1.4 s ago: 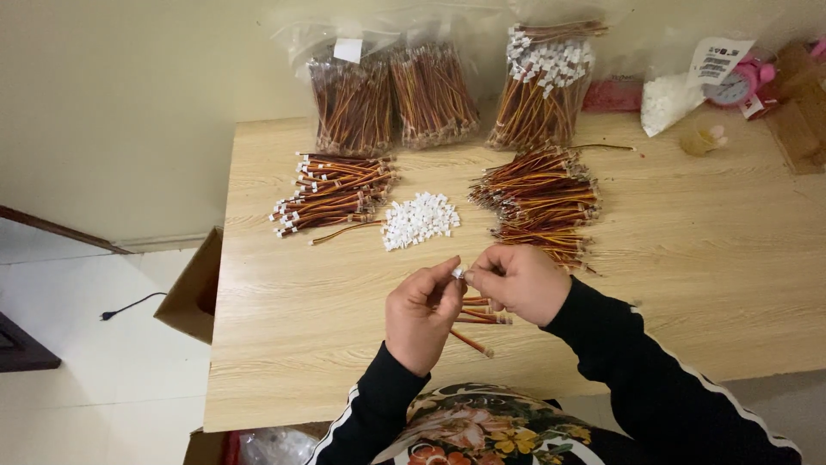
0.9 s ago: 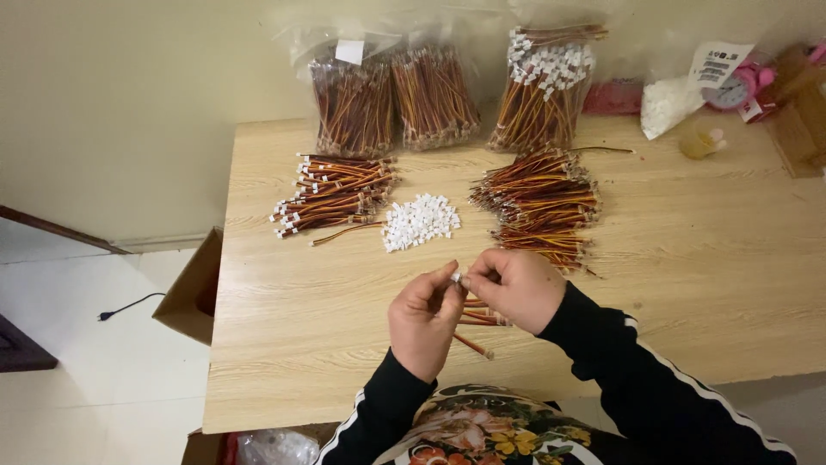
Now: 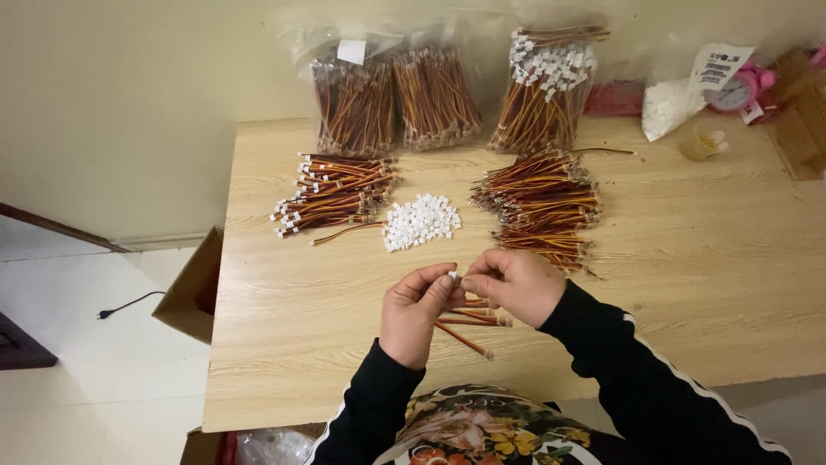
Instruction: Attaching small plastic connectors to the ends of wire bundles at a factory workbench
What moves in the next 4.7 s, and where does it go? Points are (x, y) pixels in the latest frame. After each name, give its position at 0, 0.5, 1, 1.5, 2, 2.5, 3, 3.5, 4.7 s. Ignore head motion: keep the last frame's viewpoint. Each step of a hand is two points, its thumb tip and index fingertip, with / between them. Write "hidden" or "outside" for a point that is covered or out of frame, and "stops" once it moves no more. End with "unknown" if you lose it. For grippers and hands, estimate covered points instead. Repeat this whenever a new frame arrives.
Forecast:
red-orange-brown wire bundle: (511, 284) (510, 285) (499, 288) (500, 289) (506, 249) (521, 261) (522, 255) (535, 258) hidden
small white plastic connector: (453, 275) (453, 274) (451, 271) (457, 278) (451, 247) (455, 250) (457, 253) (468, 262) hidden
left hand: (447, 279)/(453, 266) (451, 277)/(453, 266) (448, 277)/(451, 266) (450, 275)/(456, 269) (443, 244)/(451, 240) (451, 244)/(455, 245) (452, 252)/(456, 245) (462, 270)/(466, 262) (442, 283)/(441, 275)
right hand: (466, 282)/(468, 280) (470, 282)/(471, 285) (472, 281)/(472, 287) (474, 279)/(476, 286) (463, 254)/(467, 236) (469, 256)/(473, 248) (472, 258)/(476, 260) (481, 260)/(481, 273) (586, 258)/(583, 259)

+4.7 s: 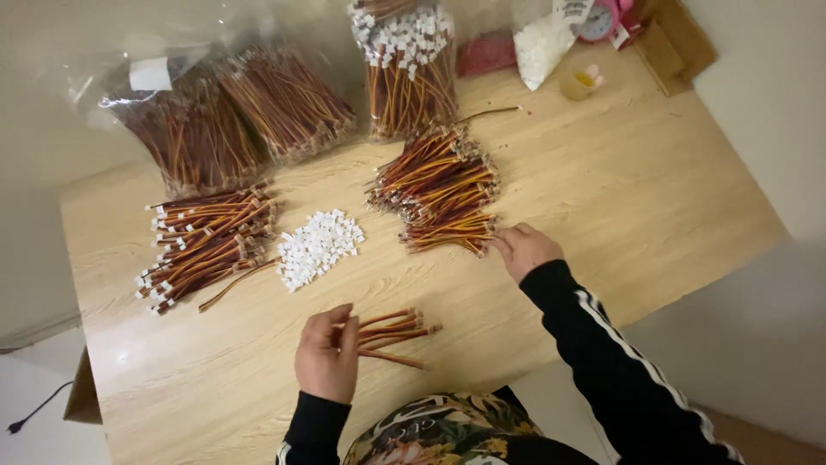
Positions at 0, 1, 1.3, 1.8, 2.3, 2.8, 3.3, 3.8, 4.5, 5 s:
red-orange-brown wire bundle: hidden (421, 267) (428, 260) (380, 277) (379, 274) (417, 288) (429, 275) (426, 276) (430, 270) (433, 285)
left hand: (353, 320)/(350, 310) (391, 290)/(397, 289) (360, 302)/(366, 308) (368, 286)/(373, 284) (366, 280)/(369, 277) (373, 301)/(377, 303) (334, 285)/(362, 284) (329, 302)/(325, 294) (374, 274)/(385, 276) (384, 293)/(388, 298)
right hand: (497, 238)/(496, 235) (451, 241)/(457, 263) (492, 213)/(493, 230) (382, 276)/(384, 275) (384, 271)/(395, 275) (384, 303)/(391, 304) (397, 283)/(405, 285) (395, 290)/(406, 289) (395, 281)/(402, 281) (400, 295)/(406, 299)

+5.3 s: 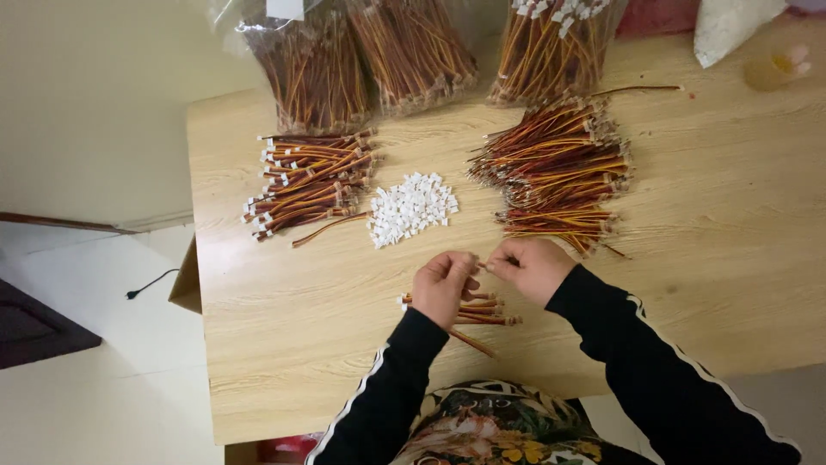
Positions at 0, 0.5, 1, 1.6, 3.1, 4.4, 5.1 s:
red-orange-brown wire bundle: (527, 267) (547, 257) (544, 270) (535, 324) (533, 325) (535, 320) (541, 318)
small white plastic connector: hidden hidden (445, 248) (441, 302) (450, 319) (448, 312) (446, 311)
left hand: (470, 256)/(475, 263) (444, 228)/(450, 217) (457, 256)/(445, 243) (439, 313)/(446, 289) (434, 314)/(452, 301) (433, 309)/(444, 294) (433, 310)/(444, 295)
right hand: (491, 266)/(496, 274) (513, 252)/(515, 262) (499, 271)/(509, 282) (479, 327)/(492, 336) (478, 338)/(491, 341) (471, 329)/(489, 332) (470, 325)/(485, 326)

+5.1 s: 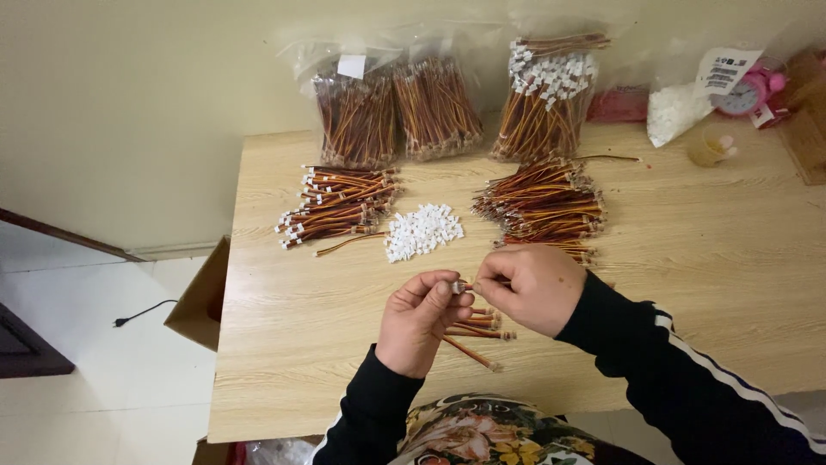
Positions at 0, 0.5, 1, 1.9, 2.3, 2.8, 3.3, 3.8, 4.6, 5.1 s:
red-orange-brown wire bundle: (534, 287) (536, 286) (538, 286) (532, 288) (525, 289) (524, 289) (523, 285) (522, 281) stops

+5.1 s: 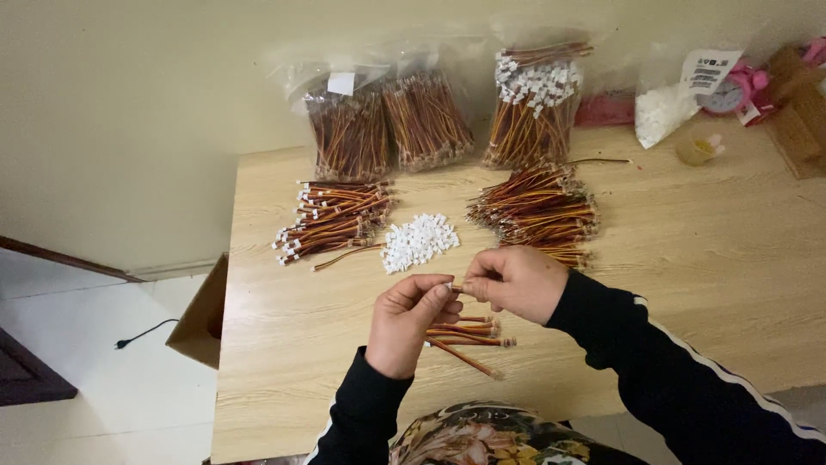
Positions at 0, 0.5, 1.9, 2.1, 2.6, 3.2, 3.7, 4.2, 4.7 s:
red-orange-brown wire bundle: (511, 287) (515, 289) (462, 331) (460, 324) (460, 324) (460, 324) hidden hidden hidden
red-orange-brown wire bundle: hidden hidden hidden hidden hidden hidden (562, 216) (506, 241) (499, 242)
left hand: (446, 288)/(451, 280) (449, 291)/(454, 282) (427, 321)/(431, 318) (416, 322)/(409, 314) (414, 326)/(414, 320) (422, 328)/(421, 321) (444, 302)/(442, 282) (498, 257)/(505, 246) (469, 264)/(473, 268)
right hand: (468, 286)/(472, 292) (466, 289)/(469, 287) (475, 297)/(479, 307) (581, 269)/(582, 260) (578, 255)/(573, 251) (568, 266)/(570, 267) (593, 219)/(591, 210) (514, 242)/(505, 227) (528, 216)/(534, 235)

